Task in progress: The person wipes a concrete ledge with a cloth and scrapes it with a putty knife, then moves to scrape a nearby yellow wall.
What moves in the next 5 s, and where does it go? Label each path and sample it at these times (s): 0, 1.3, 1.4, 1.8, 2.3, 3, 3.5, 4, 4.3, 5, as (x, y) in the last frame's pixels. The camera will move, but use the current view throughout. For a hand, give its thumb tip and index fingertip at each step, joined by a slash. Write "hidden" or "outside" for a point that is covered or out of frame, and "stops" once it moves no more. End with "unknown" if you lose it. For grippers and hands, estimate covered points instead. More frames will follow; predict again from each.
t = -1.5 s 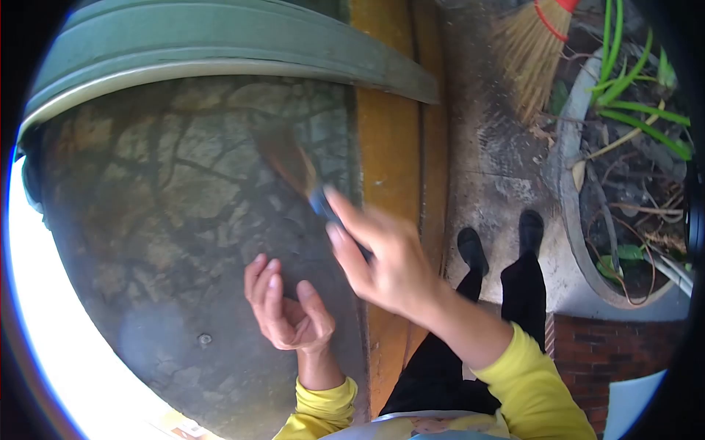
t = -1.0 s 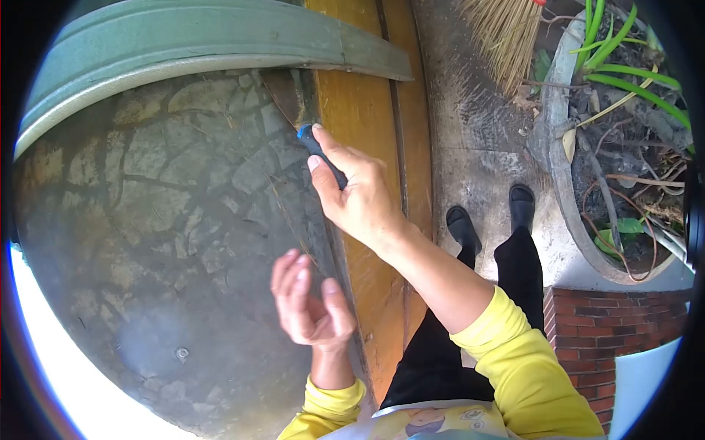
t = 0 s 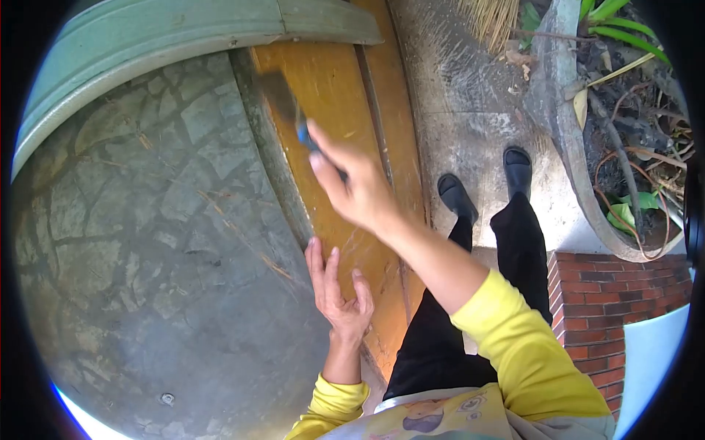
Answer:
putty knife with blue and black handle: (300, 124) (370, 203) (357, 131) (392, 209) (398, 220) (369, 142) (359, 121) (389, 186) (386, 149) (384, 151)
left hand: (351, 273)/(335, 246) (421, 300)/(409, 278) (436, 307)/(421, 288) (453, 317)/(441, 294) (454, 310)/(438, 289) (332, 209)/(323, 181) (337, 211)/(325, 183) (345, 214)/(335, 187) (349, 214)/(338, 187) (349, 217)/(340, 190)
right hand: (316, 164)/(311, 125) (377, 228)/(380, 199) (363, 164)/(368, 140) (399, 226)/(398, 207) (404, 234)/(405, 215) (373, 167)/(376, 144) (367, 143)/(367, 120) (394, 204)/(397, 183) (394, 168)/(395, 150) (393, 169)/(392, 147)

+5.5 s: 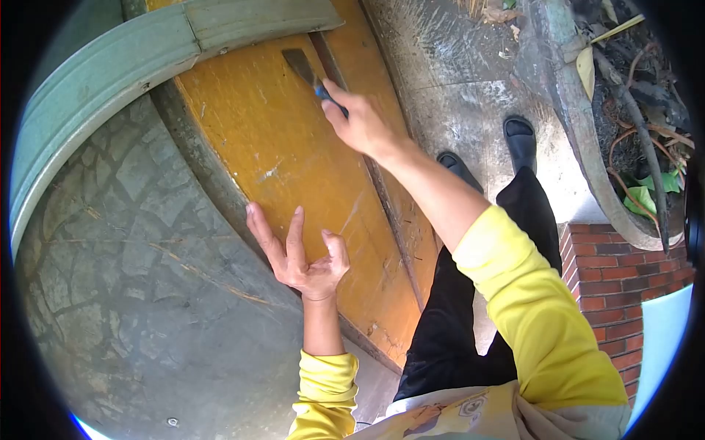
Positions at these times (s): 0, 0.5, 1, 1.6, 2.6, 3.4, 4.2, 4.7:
putty knife with blue and black handle: (316, 85) (370, 231) (358, 205) (309, 119) (377, 267) (330, 204) (248, 106) (320, 200)
left hand: (318, 234)/(301, 208) (319, 232)/(300, 207) (318, 236)/(298, 208) (323, 236)/(292, 206) (332, 237)/(279, 203) (332, 241)/(278, 206) (328, 249)/(255, 218) (331, 264)/(252, 221)
right hand: (329, 105)/(329, 84) (383, 253)/(379, 228) (373, 231)/(366, 198) (327, 145)/(323, 116) (390, 284)/(383, 258) (347, 231)/(338, 197) (267, 135)/(261, 99) (341, 228)/(331, 193)

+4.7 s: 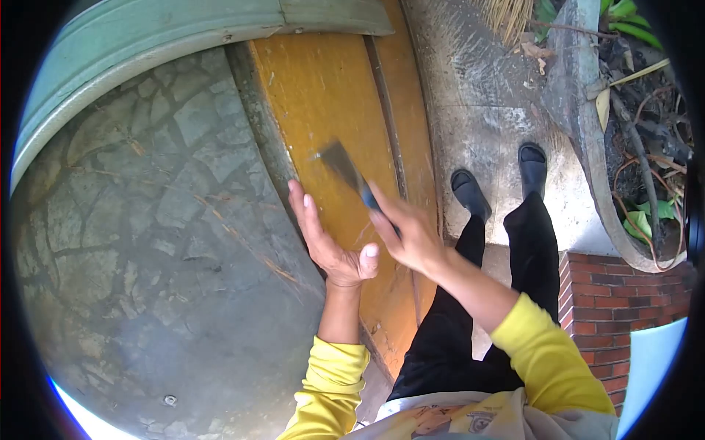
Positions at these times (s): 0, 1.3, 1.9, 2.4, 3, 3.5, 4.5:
putty knife with blue and black handle: (362, 188) (342, 63) (375, 73) (385, 254) (364, 283) (349, 270) (258, 146)
left hand: (377, 244)/(304, 194) (385, 228)/(321, 186) (385, 224)/(323, 181) (374, 243)/(313, 191) (319, 295)/(281, 279) (308, 300)/(273, 286) (261, 339)/(211, 332)
right hand: (377, 218)/(375, 183) (343, 80)/(350, 78) (372, 85)/(376, 60) (392, 275)/(393, 245) (382, 298)/(369, 274) (362, 296)/(357, 265) (270, 181)/(266, 135)

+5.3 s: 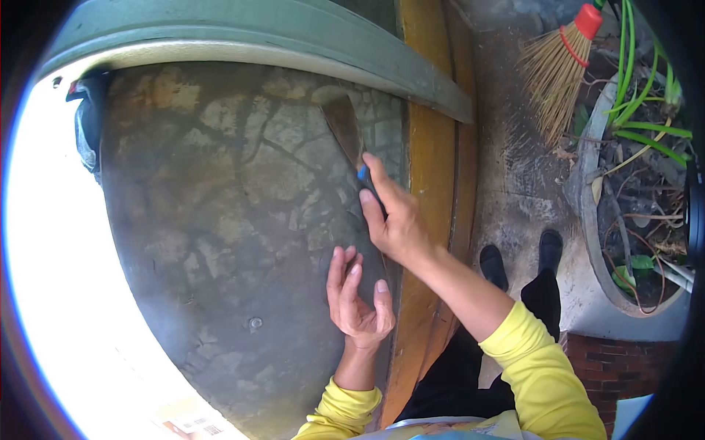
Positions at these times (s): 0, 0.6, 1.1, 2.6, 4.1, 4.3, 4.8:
putty knife with blue and black handle: (360, 164) (302, 124) (377, 203) (249, 313) (386, 299) (398, 306) (405, 311)
left hand: (376, 281)/(356, 261) (376, 284)/(355, 264) (373, 294)/(351, 275) (379, 323)/(359, 306) (463, 365)/(451, 348) (464, 366)/(449, 346) (471, 364)/(457, 343)
right hand: (365, 194)/(369, 153) (319, 145)/(306, 104) (387, 222)/(384, 189) (272, 347)/(247, 288) (390, 322)/(389, 292) (399, 323)/(403, 296) (409, 328)/(408, 302)

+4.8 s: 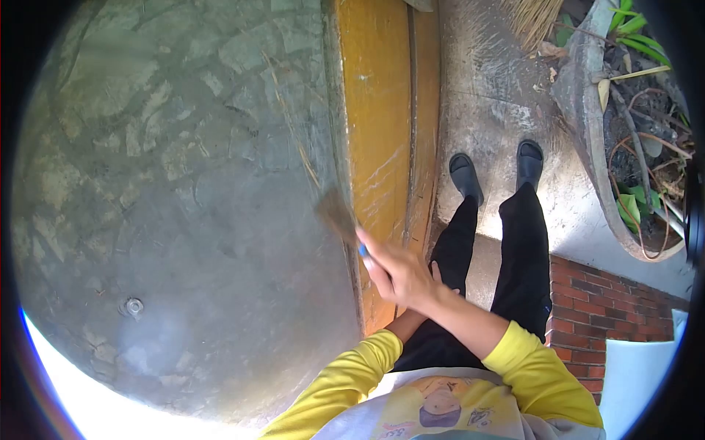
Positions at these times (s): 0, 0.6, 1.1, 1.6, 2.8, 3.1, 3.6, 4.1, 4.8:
putty knife with blue and black handle: (358, 242) (347, 207) (359, 284) (360, 278) (230, 298) (143, 165) (132, 359) (211, 396) (212, 367)
left hand: (453, 293)/(434, 268) (454, 288)/(435, 266) (453, 279)/(430, 255) (453, 279)/(430, 254) (454, 278)/(430, 255) (456, 282)/(437, 256) (454, 275)/(433, 251) stops
right hand: (368, 264)/(361, 230) (359, 229)/(349, 190) (365, 295)/(358, 265) (365, 293)/(361, 265) (257, 316)/(216, 291) (179, 246)/(147, 177) (178, 393)/(125, 354) (250, 418)/(203, 389) (240, 389)/(194, 342)

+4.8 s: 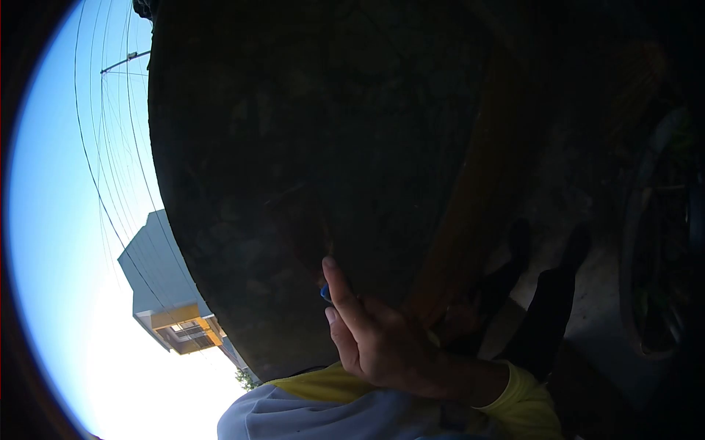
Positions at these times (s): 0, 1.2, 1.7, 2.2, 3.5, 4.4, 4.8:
putty knife with blue and black handle: (324, 278) (432, 176) (457, 127) (438, 175) (511, 244) (564, 329) (567, 319)
left hand: (489, 317)/(478, 290) (481, 319)/(473, 294) (481, 320)/(475, 297) (481, 311)/(477, 282) (485, 310)/(479, 292) (480, 328)/(468, 325) (508, 337)/(500, 336)
right hand: (329, 308)/(328, 250) (429, 209)/(436, 163) (461, 154)/(458, 113) (439, 204)/(440, 154) (502, 253)/(506, 244) (550, 353)/(562, 346) (558, 341)/(566, 333)

